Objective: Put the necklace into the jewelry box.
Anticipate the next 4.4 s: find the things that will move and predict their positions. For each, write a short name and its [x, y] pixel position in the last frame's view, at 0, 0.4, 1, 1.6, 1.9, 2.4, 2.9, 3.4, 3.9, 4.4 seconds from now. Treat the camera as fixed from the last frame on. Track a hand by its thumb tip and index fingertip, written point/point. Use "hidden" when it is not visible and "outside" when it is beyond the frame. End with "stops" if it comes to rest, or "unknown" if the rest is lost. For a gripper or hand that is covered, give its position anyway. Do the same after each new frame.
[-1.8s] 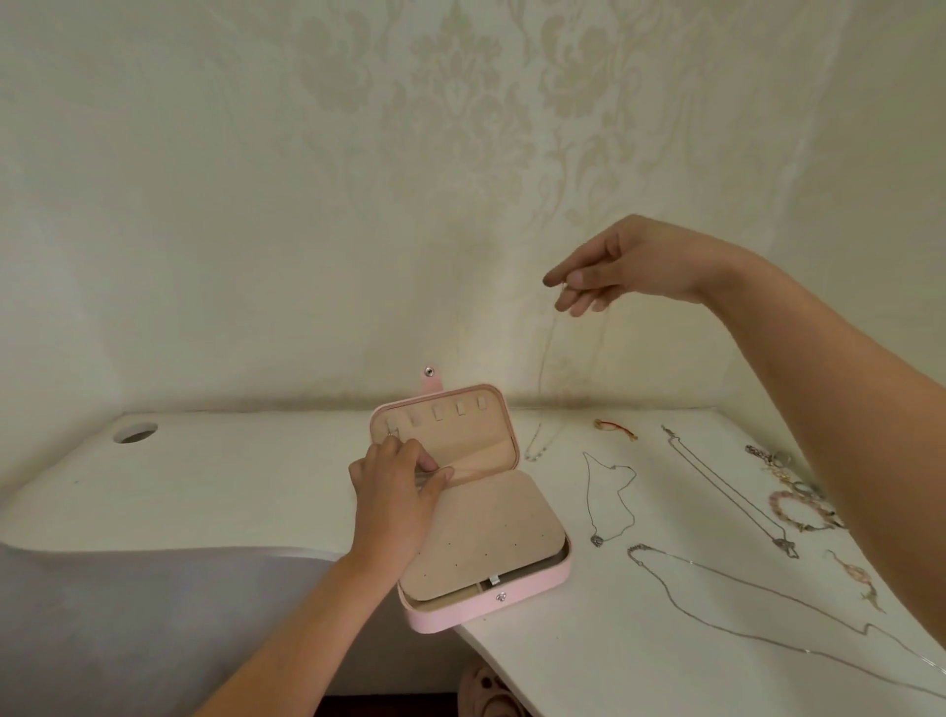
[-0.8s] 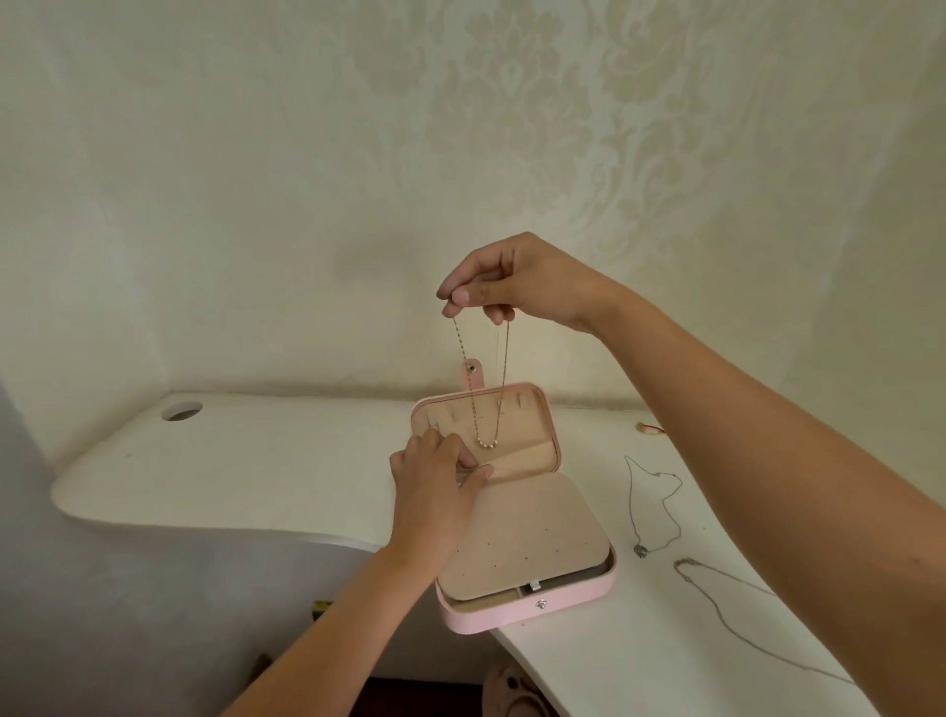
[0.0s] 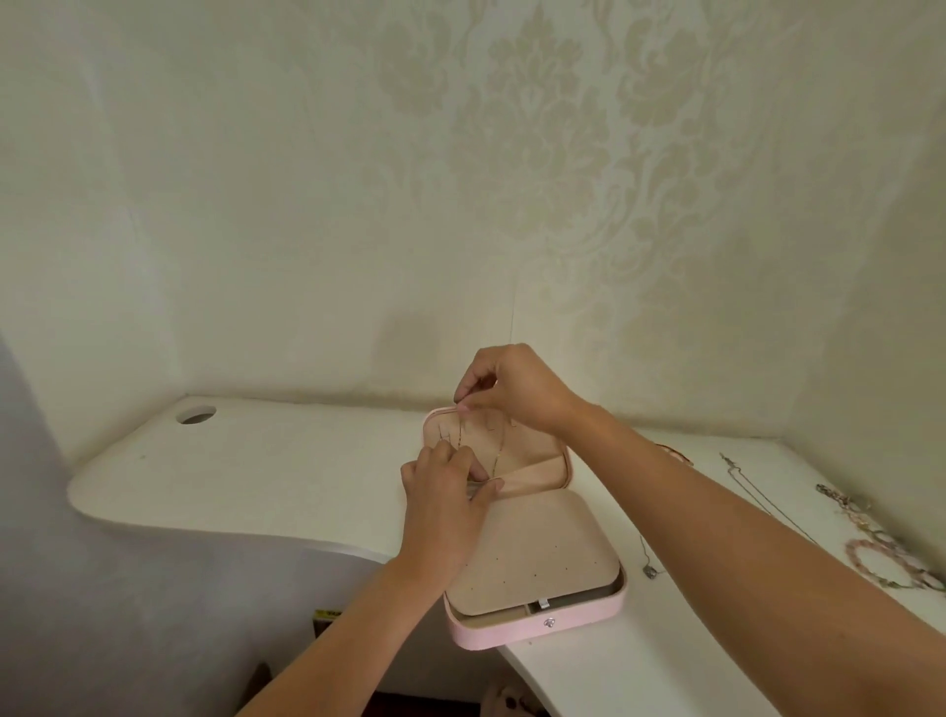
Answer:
short silver necklace with small pendant: [647, 559] [647, 559] [647, 559] [647, 559] [647, 559] [647, 559] [698, 540] [691, 551] [688, 518] [571, 382]
right hand: [458, 408]/[458, 402] [460, 410]/[455, 408] [469, 416]/[465, 406] [507, 433]/[497, 412] [515, 440]/[501, 428] [678, 462]/[674, 445] [658, 491]/[669, 496] [667, 492]/[676, 498] [646, 383]/[644, 374] [550, 296]/[533, 298]

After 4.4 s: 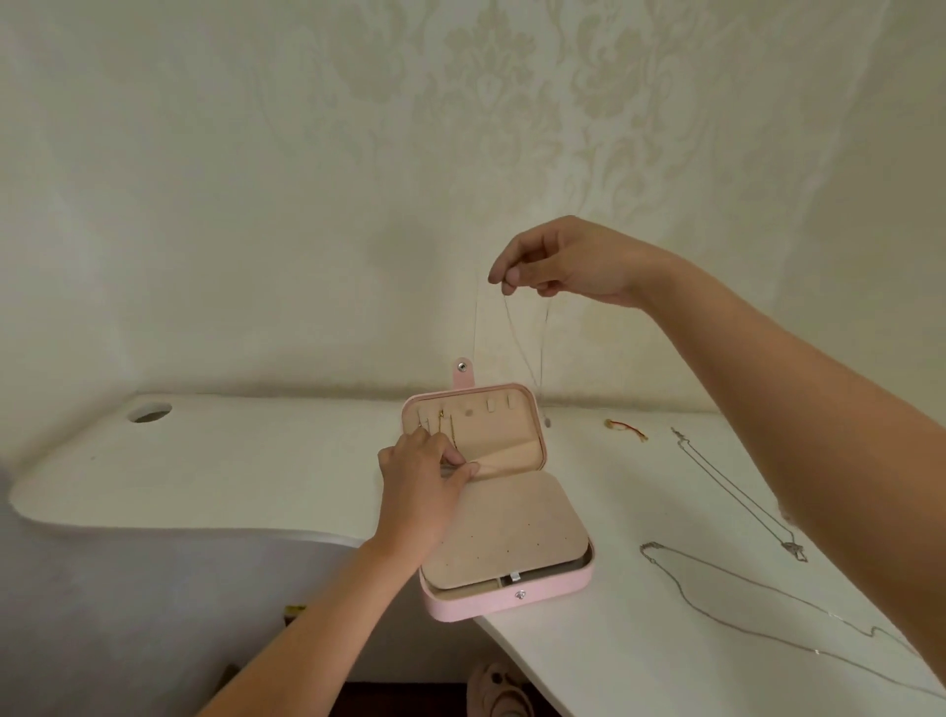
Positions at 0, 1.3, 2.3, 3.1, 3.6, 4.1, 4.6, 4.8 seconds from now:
pink jewelry box: [497, 504] [496, 504] [409, 483] [405, 483] [404, 484] [420, 493] [488, 497] [531, 507]
short silver necklace with small pendant: [532, 355] [478, 421] [523, 447] stops
plain silver chain necklace: hidden hidden [505, 471] [507, 473] [510, 477] [514, 477] [567, 407] [587, 406]
left hand: [475, 460]/[462, 465] [476, 462]/[461, 463] [393, 447]/[382, 444] [390, 448]/[378, 446] [391, 446]/[379, 448] [412, 454]/[399, 453] [475, 451]/[461, 449] [512, 455]/[498, 456]
right hand: [511, 281]/[496, 282] [470, 390]/[458, 383] [531, 430]/[517, 421] [513, 429]/[513, 421] [482, 430]/[486, 429] [528, 444]/[525, 450] [568, 365]/[560, 360] [596, 347]/[584, 338]

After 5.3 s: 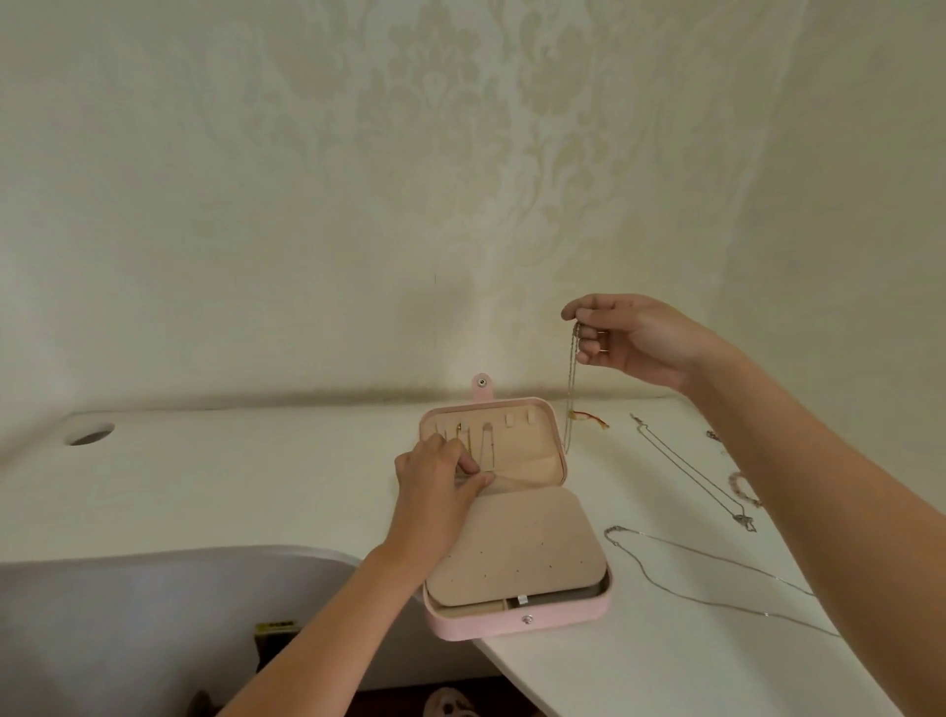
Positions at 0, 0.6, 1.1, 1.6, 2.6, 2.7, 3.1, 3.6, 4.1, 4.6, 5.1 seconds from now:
plain silver chain necklace: [572, 387] [601, 440] [579, 414] [543, 370] [496, 375] [495, 388] [506, 434] [500, 439] [496, 447] [512, 452] [512, 452]
long silver necklace: [715, 578] [715, 578] [715, 578] [715, 578] [715, 578] [715, 578] [715, 578] [715, 578] [715, 578] [715, 578] [760, 611]
right hand: [575, 322]/[562, 322] [639, 379]/[617, 384] [593, 374]/[580, 373] [523, 296]/[514, 295] [474, 296]/[463, 294] [475, 309]/[464, 310] [485, 385]/[479, 386] [478, 410]/[472, 406] [481, 422]/[480, 407] [566, 435]/[560, 421] [607, 537]/[604, 530]

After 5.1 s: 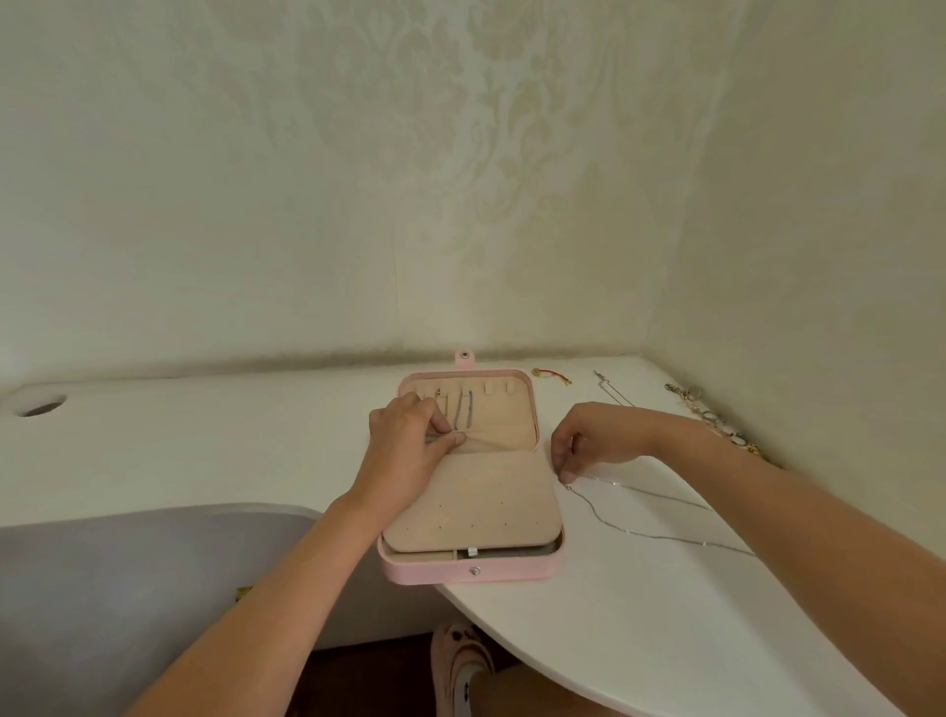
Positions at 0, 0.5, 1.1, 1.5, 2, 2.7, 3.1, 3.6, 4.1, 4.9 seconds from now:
long silver necklace: [653, 514] [671, 492] [528, 340] [475, 290] [484, 309] [499, 342] [500, 363] [493, 391] [493, 389] [490, 397]
right hand: [562, 483]/[559, 476] [569, 391]/[562, 391] [525, 232]/[502, 224] [487, 156]/[464, 146] [488, 175]/[463, 168] [502, 244]/[493, 234] [494, 305]/[488, 299] [491, 355]/[483, 352] [492, 360]/[489, 362] [490, 366]/[480, 364]

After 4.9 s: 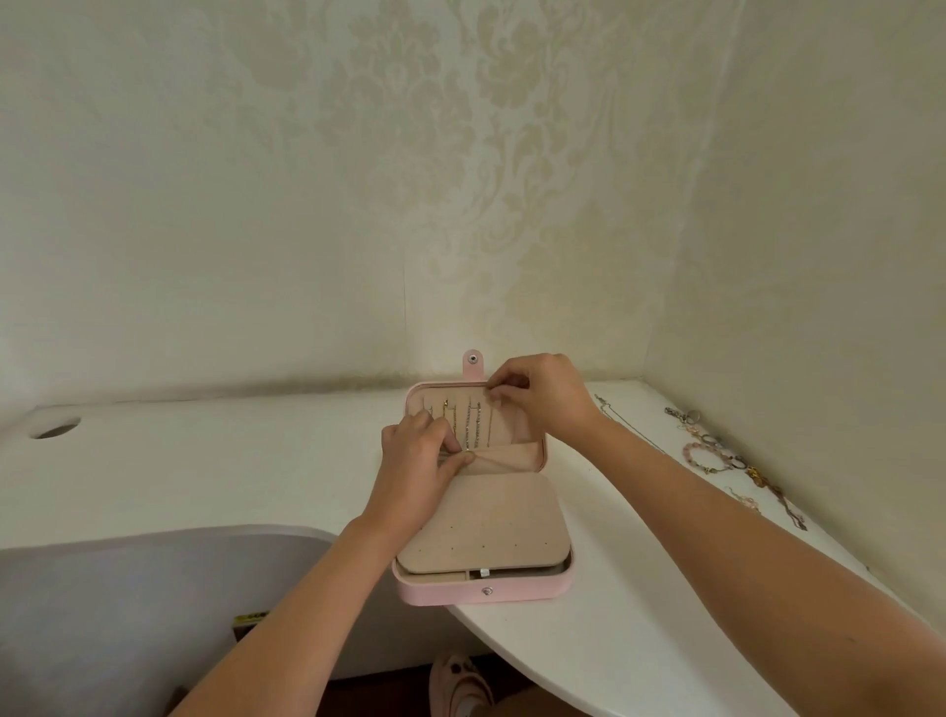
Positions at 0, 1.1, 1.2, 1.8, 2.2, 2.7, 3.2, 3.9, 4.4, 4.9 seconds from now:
pink jewelry box: [482, 494] [483, 496] [495, 499] [600, 511] [602, 512] [601, 509] [602, 502] [608, 505] [609, 524] [580, 504]
long silver necklace: [500, 420] [630, 448] stops
rose gold necklace with charms: [789, 509] [789, 509] [789, 509] [789, 509] [794, 568] [785, 575] [816, 636] [778, 439] [711, 408] [795, 497]
left hand: [469, 452]/[455, 452] [473, 457]/[460, 456] [486, 460]/[473, 457] [587, 450]/[578, 451] [589, 458]/[579, 462] [589, 458]/[577, 462] [598, 465]/[588, 455] [606, 461]/[590, 458] [587, 450]/[587, 450] [554, 444]/[551, 445]
right hand: [498, 390]/[488, 388] [625, 384]/[619, 394] [706, 418]/[690, 425] [784, 574]/[771, 536] [807, 613]/[766, 602] [836, 701]/[756, 629] outside [746, 273]/[757, 272] [697, 279]/[698, 281] [755, 375]/[753, 374]

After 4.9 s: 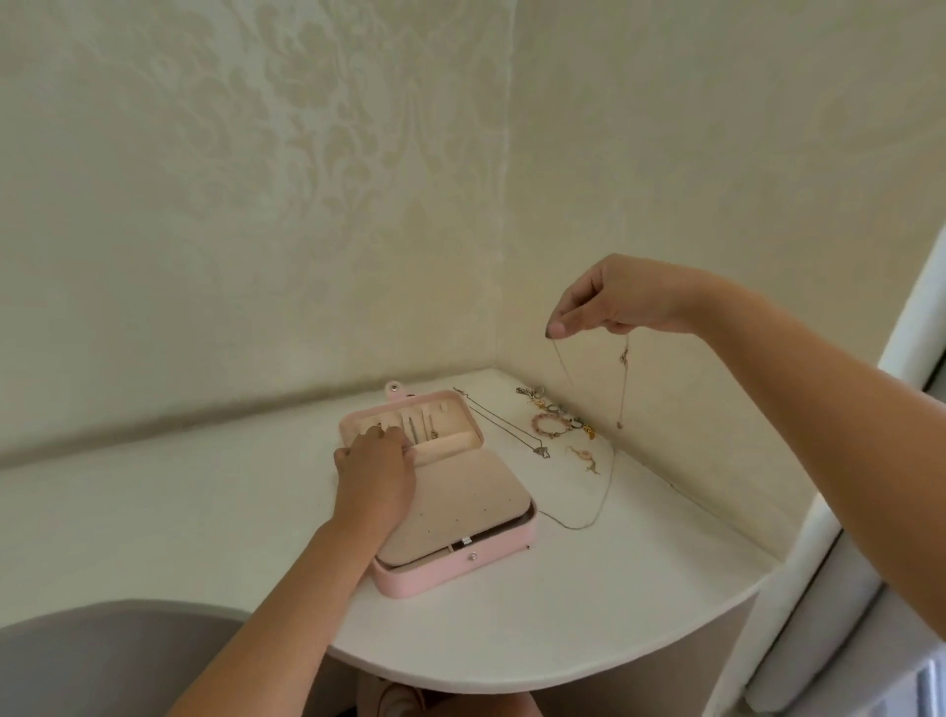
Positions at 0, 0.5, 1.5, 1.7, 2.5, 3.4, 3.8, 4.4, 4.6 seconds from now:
pink jewelry box: [439, 492] [412, 473] [417, 479] [417, 478] stops
rose gold necklace with charms: [599, 436] [568, 499] stops
silver necklace with chunky pendant: [503, 423] [503, 423] [511, 430] [509, 420] [421, 296] [403, 308] [405, 327] [409, 387] [408, 392]
left hand: [405, 439]/[405, 442] [381, 425]/[383, 428] [380, 419]/[389, 420] [383, 422]/[387, 423] [396, 422]/[391, 421] stops
right hand: [550, 336]/[551, 337] [520, 449]/[531, 447] [461, 387]/[464, 391] [459, 365]/[461, 364] [395, 222]/[383, 226] [378, 209]/[362, 211] [388, 255]/[378, 248] [393, 360]/[388, 354] [395, 370]/[392, 366]

